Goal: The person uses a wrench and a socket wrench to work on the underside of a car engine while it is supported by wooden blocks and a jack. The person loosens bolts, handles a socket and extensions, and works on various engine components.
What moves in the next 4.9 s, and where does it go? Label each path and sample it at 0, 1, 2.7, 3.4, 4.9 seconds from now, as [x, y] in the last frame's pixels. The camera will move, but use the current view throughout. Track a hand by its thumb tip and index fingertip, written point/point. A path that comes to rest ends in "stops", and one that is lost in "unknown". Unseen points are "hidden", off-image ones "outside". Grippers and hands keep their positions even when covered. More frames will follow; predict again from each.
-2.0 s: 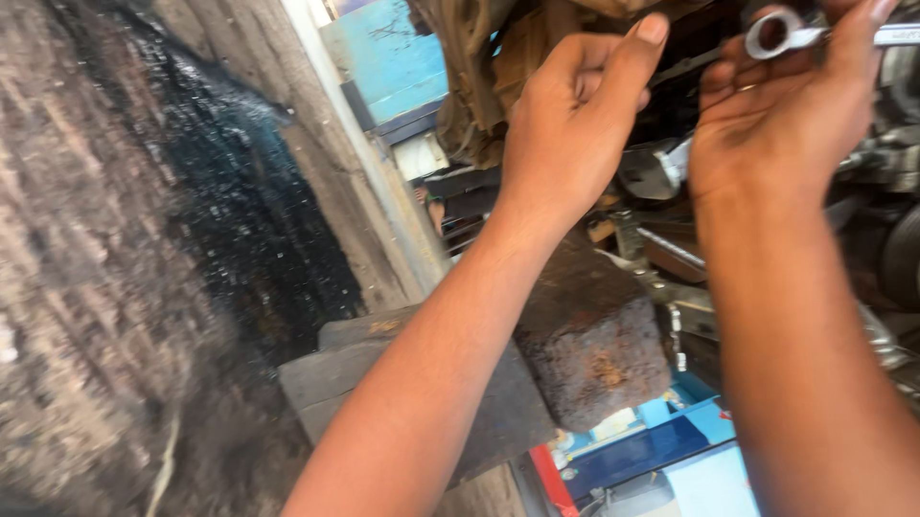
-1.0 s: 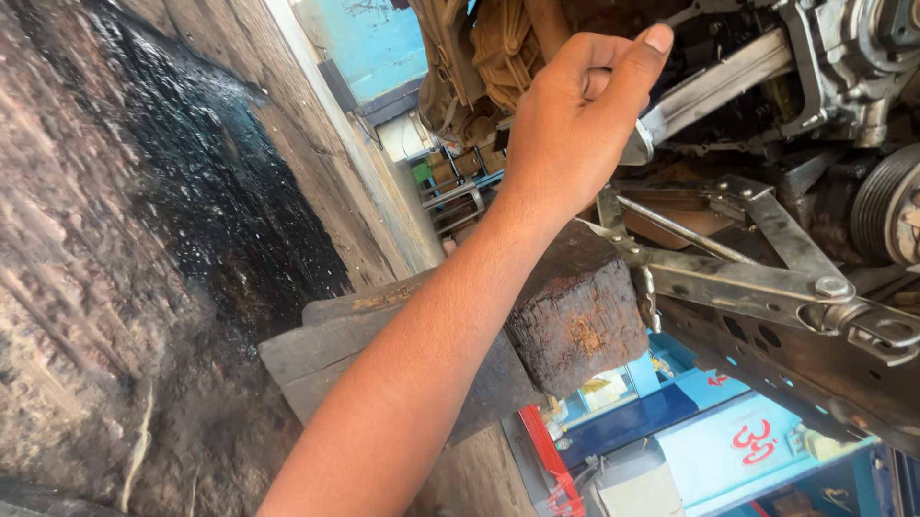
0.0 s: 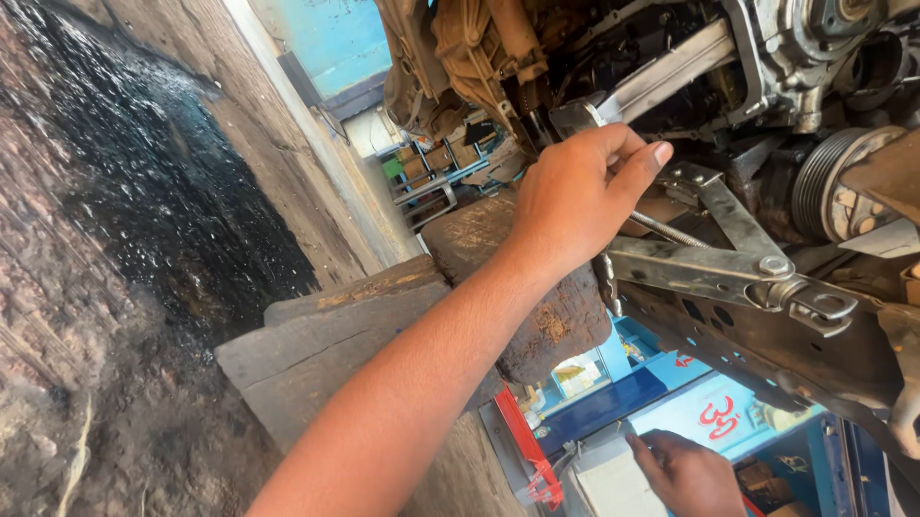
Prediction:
left hand: [668, 155]/[643, 171] [580, 83]/[578, 120] unknown
right hand: [633, 447]/[642, 445] [552, 199]/[547, 144] [436, 257]/[527, 174] [444, 258]/[541, 174] [633, 403]/[649, 373]

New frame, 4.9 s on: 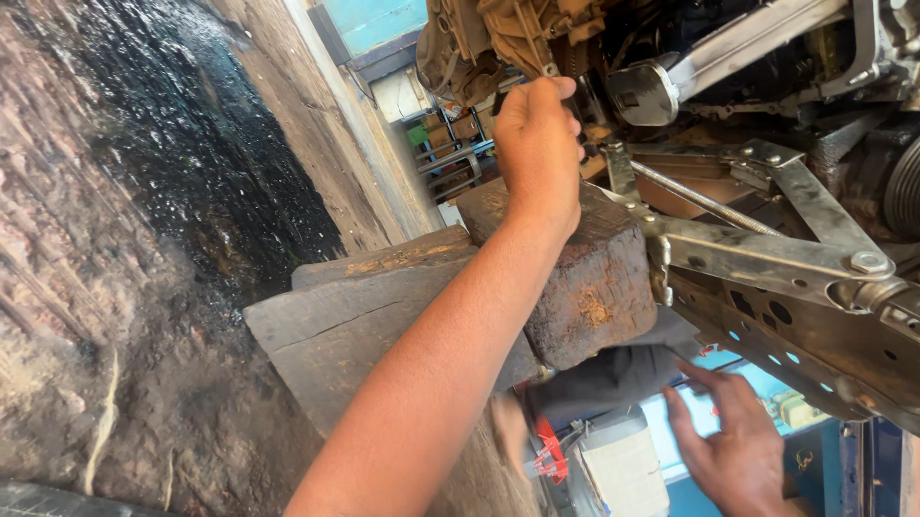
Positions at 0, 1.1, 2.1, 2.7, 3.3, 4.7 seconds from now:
ratchet with dark handle: hidden [805, 451] [800, 516] outside outside outside
small chrome socket: hidden [823, 460] hidden [792, 486] [706, 443] [708, 434]
left hand: [550, 85]/[573, 90] [605, 112]/[599, 137] [834, 491]/[865, 456] [785, 498]/[803, 483] [725, 462]/[732, 449] [718, 430]/[718, 427]
right hand: [673, 401]/[693, 370] [776, 438]/[773, 444] [794, 490]/[775, 501] [828, 499]/outside [897, 505]/outside [785, 460]/[749, 456]

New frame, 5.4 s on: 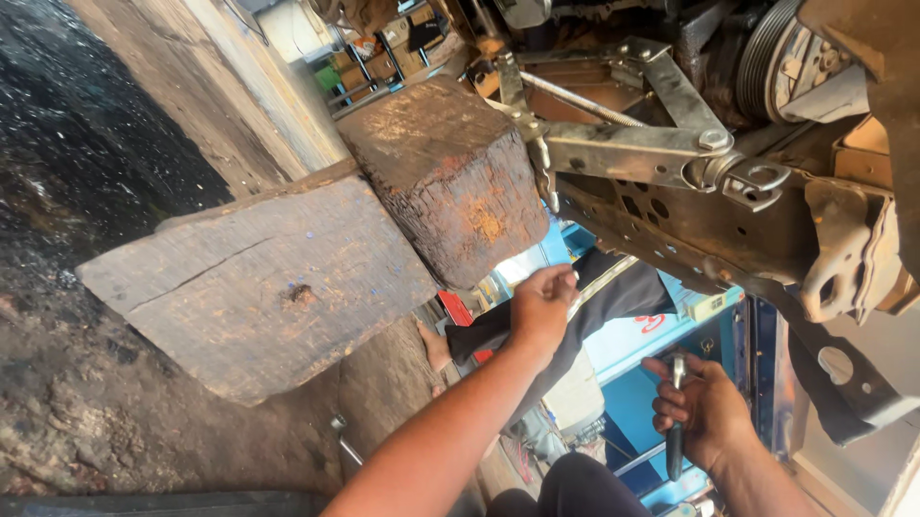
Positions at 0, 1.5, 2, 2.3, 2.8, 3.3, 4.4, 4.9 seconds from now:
ratchet with dark handle: [676, 416] [710, 415] [696, 419] [687, 421] [664, 430] [634, 419] hidden hidden
small chrome socket: [571, 279] [593, 323] [567, 303] [604, 326] [600, 340] [593, 331] hidden hidden
left hand: [574, 279]/[574, 270] [600, 325]/[602, 318] [574, 299]/[576, 298] [602, 322]/[606, 318] [608, 337]/[611, 332] [607, 339]/[598, 327] [576, 290]/[576, 285] [682, 249]/[691, 247]
right hand: [688, 357]/[640, 365] [694, 330]/[672, 311] [645, 358]/[641, 301] [685, 336]/[637, 339] [677, 356]/[638, 350] [634, 342]/[609, 342] [582, 312]/[564, 322] [625, 235]/[587, 246]

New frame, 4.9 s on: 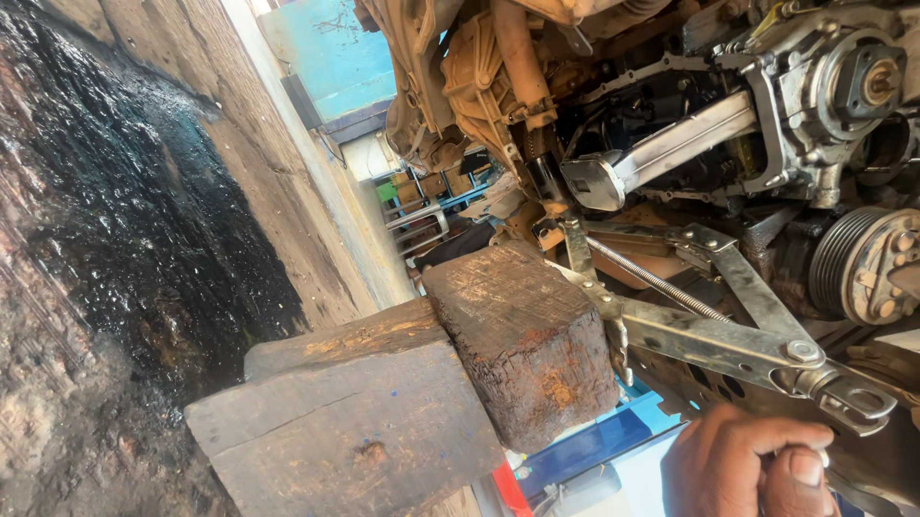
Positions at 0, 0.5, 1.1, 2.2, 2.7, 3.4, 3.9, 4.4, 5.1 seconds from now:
ratchet with dark handle: hidden hidden hidden [635, 305] [652, 243] [724, 275] [720, 285] [659, 340] [618, 321]
small chrome socket: hidden [700, 300] [620, 259] [565, 216] [546, 186] [597, 176] [640, 204] [581, 184] [563, 154]
left hand: [801, 445]/[804, 438] [694, 312]/[702, 293] [613, 264]/[626, 245] [574, 229]/[568, 203] [548, 198]/[546, 170] [594, 193]/[592, 162] [634, 214]/[652, 189] [587, 194]/[590, 163] [566, 174]/[558, 138]
right hand: [696, 375]/[654, 378] [717, 362]/[656, 363] [671, 314]/[612, 331] [619, 268]/[598, 270] [641, 247]/[658, 196] [664, 232]/[680, 209] [656, 233]/[673, 217] [651, 249]/[639, 234] [619, 255]/[602, 225]

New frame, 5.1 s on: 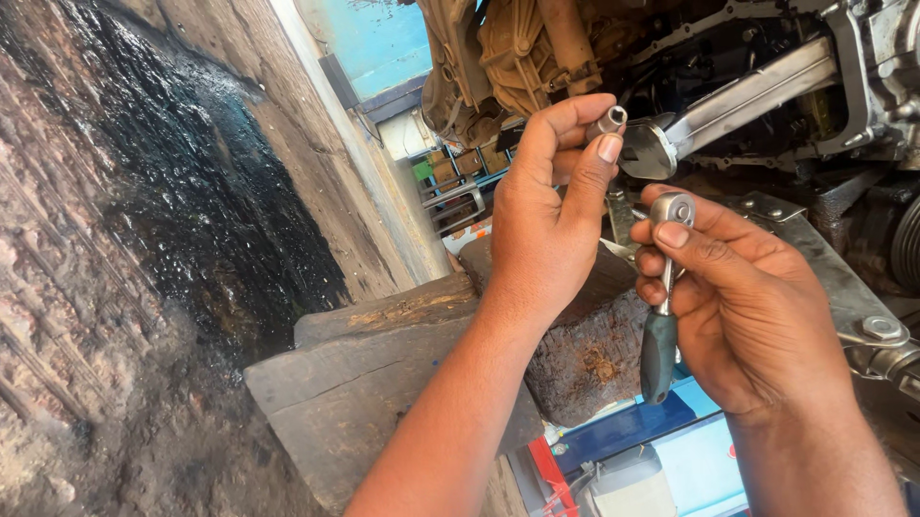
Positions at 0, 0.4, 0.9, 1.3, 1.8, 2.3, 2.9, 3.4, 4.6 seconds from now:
ratchet with dark handle: [666, 297] [680, 302] [696, 300] [695, 302] [693, 304] [732, 425] [747, 417] [760, 476] outside
small chrome socket: [609, 122] [631, 142] [665, 173] [658, 169] [650, 165] [697, 218] [716, 264] [733, 307] [760, 323]
left hand: [613, 143]/[604, 105] [633, 154]/[631, 122] [662, 180]/[667, 155] [912, 215]/[889, 185] [636, 149]/[650, 176] [713, 238]/[709, 202] [731, 280]/[750, 260] [749, 329]/[773, 311] [763, 343]/[769, 333]
right hand: [668, 228]/[649, 197] [692, 213]/[666, 192] [729, 218]/[693, 206] [804, 230]/[735, 219] [788, 217]/[684, 190] [720, 372]/[686, 350] [798, 362]/[748, 364] [768, 437]/[741, 423] [836, 478]/[888, 484]

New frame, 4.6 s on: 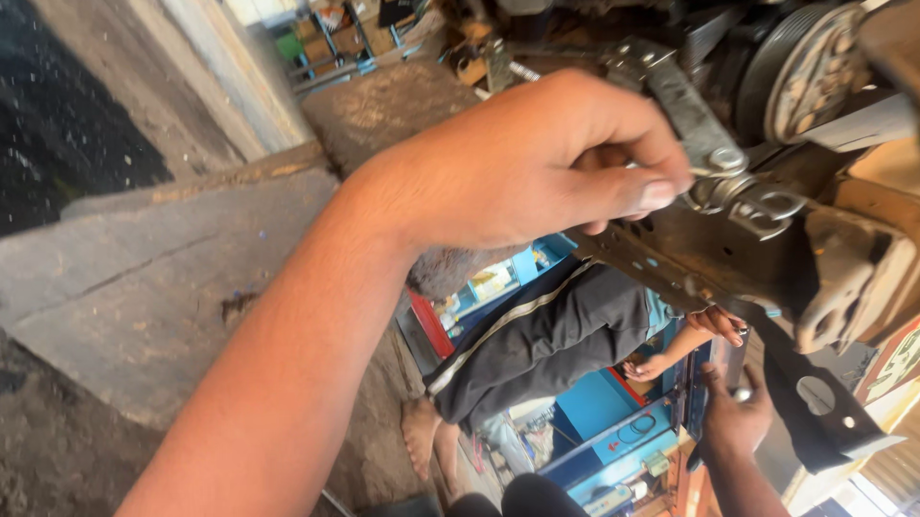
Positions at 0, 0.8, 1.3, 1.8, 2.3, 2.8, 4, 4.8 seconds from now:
ratchet with dark handle: [723, 419] [736, 396] [720, 363] [724, 365] [678, 447] [700, 471] [670, 468] [581, 398]
small chrome socket: [664, 178] hidden hidden hidden [633, 408] [647, 410] [611, 389] hidden
left hand: [666, 202]/[673, 194] [608, 197]/[607, 197] [611, 207]/[609, 207] [648, 262]/[645, 255] [644, 409]/[645, 418] [648, 408]/[653, 405] [608, 381]/[609, 384] [554, 352]/[564, 374]
right hand: [703, 368]/[742, 369] [727, 347]/[734, 352] [700, 344]/[711, 340] [695, 347]/[703, 347] [694, 398]/[659, 384] [722, 414]/[672, 403] [680, 405]/[634, 402] [579, 367]/[567, 369]

